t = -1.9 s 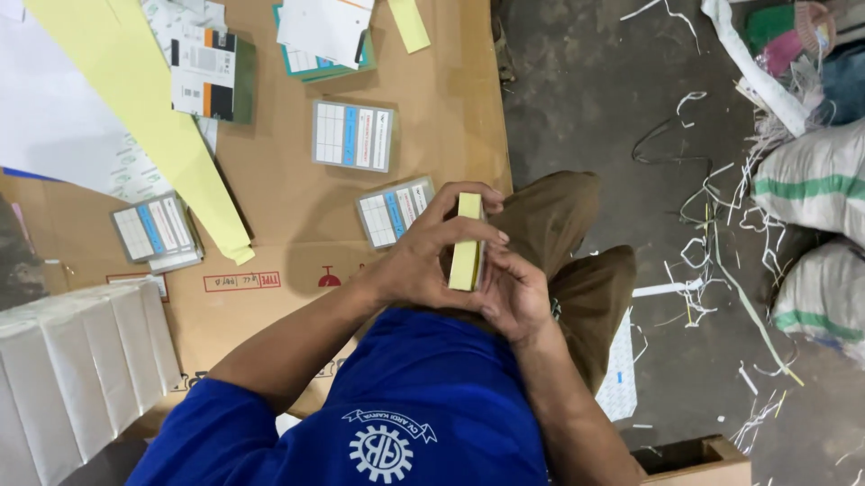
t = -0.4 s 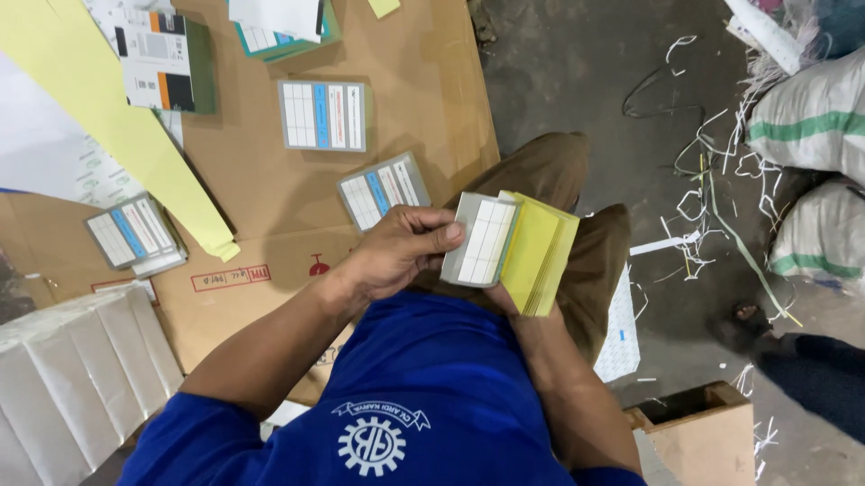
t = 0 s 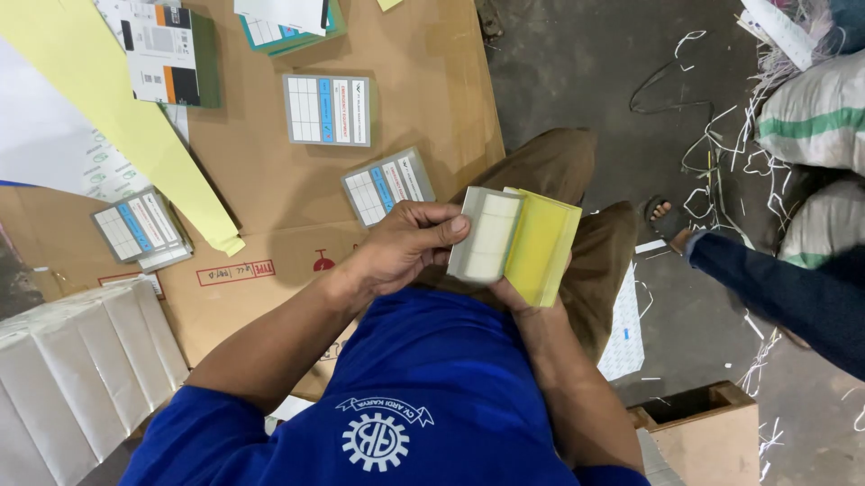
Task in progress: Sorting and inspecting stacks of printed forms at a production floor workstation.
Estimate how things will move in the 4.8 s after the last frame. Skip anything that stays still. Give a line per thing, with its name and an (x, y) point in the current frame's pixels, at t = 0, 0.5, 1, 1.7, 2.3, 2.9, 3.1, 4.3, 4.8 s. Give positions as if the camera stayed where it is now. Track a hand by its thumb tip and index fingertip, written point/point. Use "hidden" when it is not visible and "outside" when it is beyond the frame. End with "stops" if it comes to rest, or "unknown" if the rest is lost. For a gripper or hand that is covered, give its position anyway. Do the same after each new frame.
thin stack of blue-striped printed forms: (514, 243) (491, 212) (457, 227) (441, 245) (441, 235) (374, 215) (368, 205) (381, 205) (381, 200)
left hand: (459, 222)/(479, 220) (453, 202)/(466, 191) (421, 192)/(441, 190) (416, 183)/(451, 198) (408, 183)/(439, 197) (360, 218)/(354, 203) (362, 214)/(343, 196) (369, 212)/(366, 199) (370, 215)/(365, 197)
right hand: (539, 222)/(509, 205) (509, 213)/(525, 188) (485, 241)/(484, 213) (494, 246)/(486, 228) (491, 240)/(482, 224) (414, 204)/(418, 177) (405, 195)/(405, 169) (419, 197)/(423, 165) (422, 196)/(423, 162)

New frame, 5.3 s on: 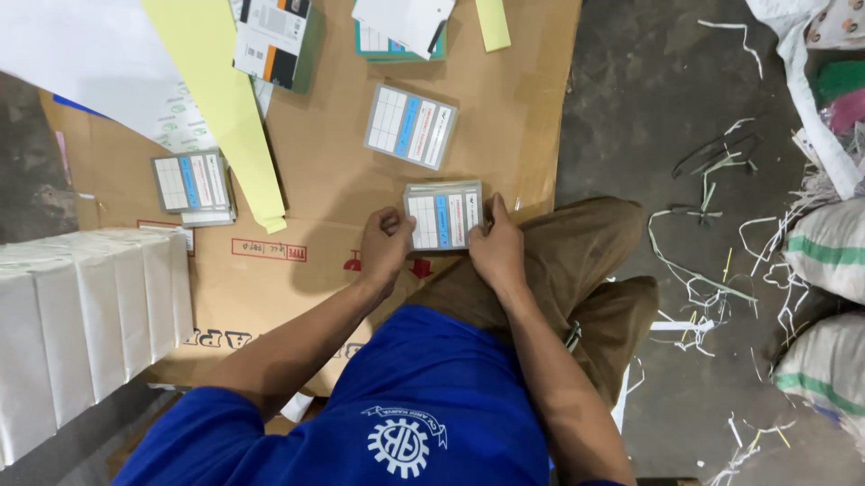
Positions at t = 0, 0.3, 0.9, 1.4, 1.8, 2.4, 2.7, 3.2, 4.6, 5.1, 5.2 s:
thick stack of blue-striped printed forms: (411, 127) (411, 127) (417, 132) (417, 135) (413, 136) (416, 136) (412, 138) (422, 140) (573, 279) (565, 281) (563, 280)
left hand: (412, 219)/(398, 207) (382, 145)/(353, 127) (395, 134)/(384, 134) (390, 136)/(382, 134) (391, 136)/(379, 130) (392, 141)/(381, 138) (389, 142)/(377, 135) (401, 146)/(396, 141) (555, 292)/(547, 276) (560, 295)/(541, 276) (560, 296)/(540, 275)
right hand: (478, 225)/(501, 192) (486, 188)/(511, 154) (436, 161)/(439, 152) (442, 161)/(447, 138) (444, 164)/(444, 146) (446, 165)/(445, 145) (443, 165)/(444, 148) (450, 165)/(445, 142) (595, 240)/(544, 225) (589, 248)/(539, 222) (588, 247)/(548, 221)

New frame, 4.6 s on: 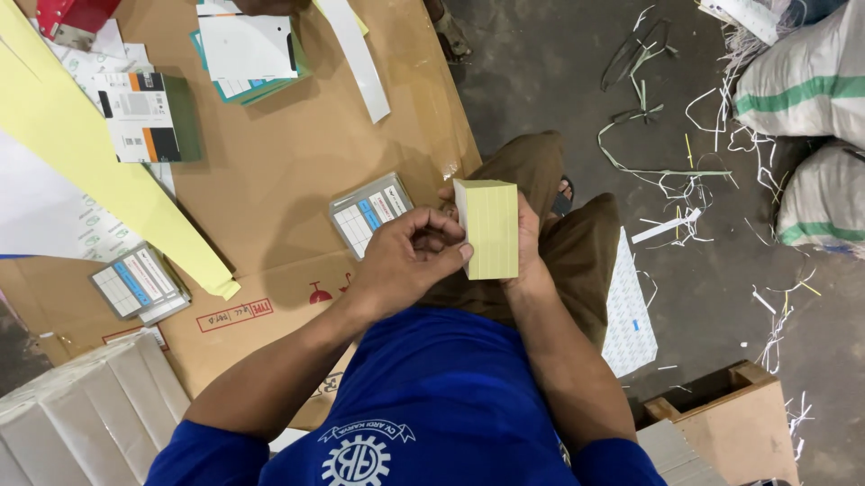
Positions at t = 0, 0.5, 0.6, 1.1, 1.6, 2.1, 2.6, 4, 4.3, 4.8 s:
thick stack of blue-striped printed forms: (488, 229) (477, 235) (475, 234) (466, 233) (473, 245) (478, 251) (500, 261) (494, 252) stops
left hand: (467, 250)/(460, 238) (473, 251)/(452, 241) (473, 252)/(450, 240) (476, 255)/(449, 231) (475, 275)/(458, 225) (448, 254)/(454, 233) (437, 256)/(452, 244) (443, 255)/(450, 228) (462, 279)/(448, 238) (456, 272)/(447, 236)
right hand: (508, 182)/(455, 189) (499, 193)/(446, 189) (498, 192)/(454, 184) (502, 190)/(471, 186) (517, 202)/(486, 192) (529, 210)/(482, 197) (534, 243)/(506, 221) (521, 223)/(492, 210) (525, 229)/(496, 217) (525, 230)/(503, 217)

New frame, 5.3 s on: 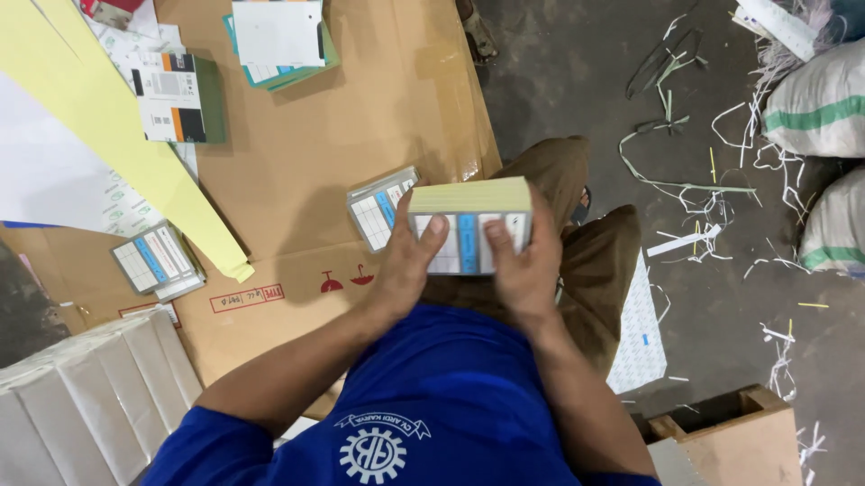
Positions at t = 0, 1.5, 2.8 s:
thick stack of blue-striped printed forms: (470, 229) (432, 262) (388, 229)
left hand: (437, 217)/(432, 186) (403, 191)/(449, 225) (370, 221)/(347, 202)
right hand: (502, 217)/(508, 194) (485, 258)/(475, 232) (412, 225)/(418, 186)

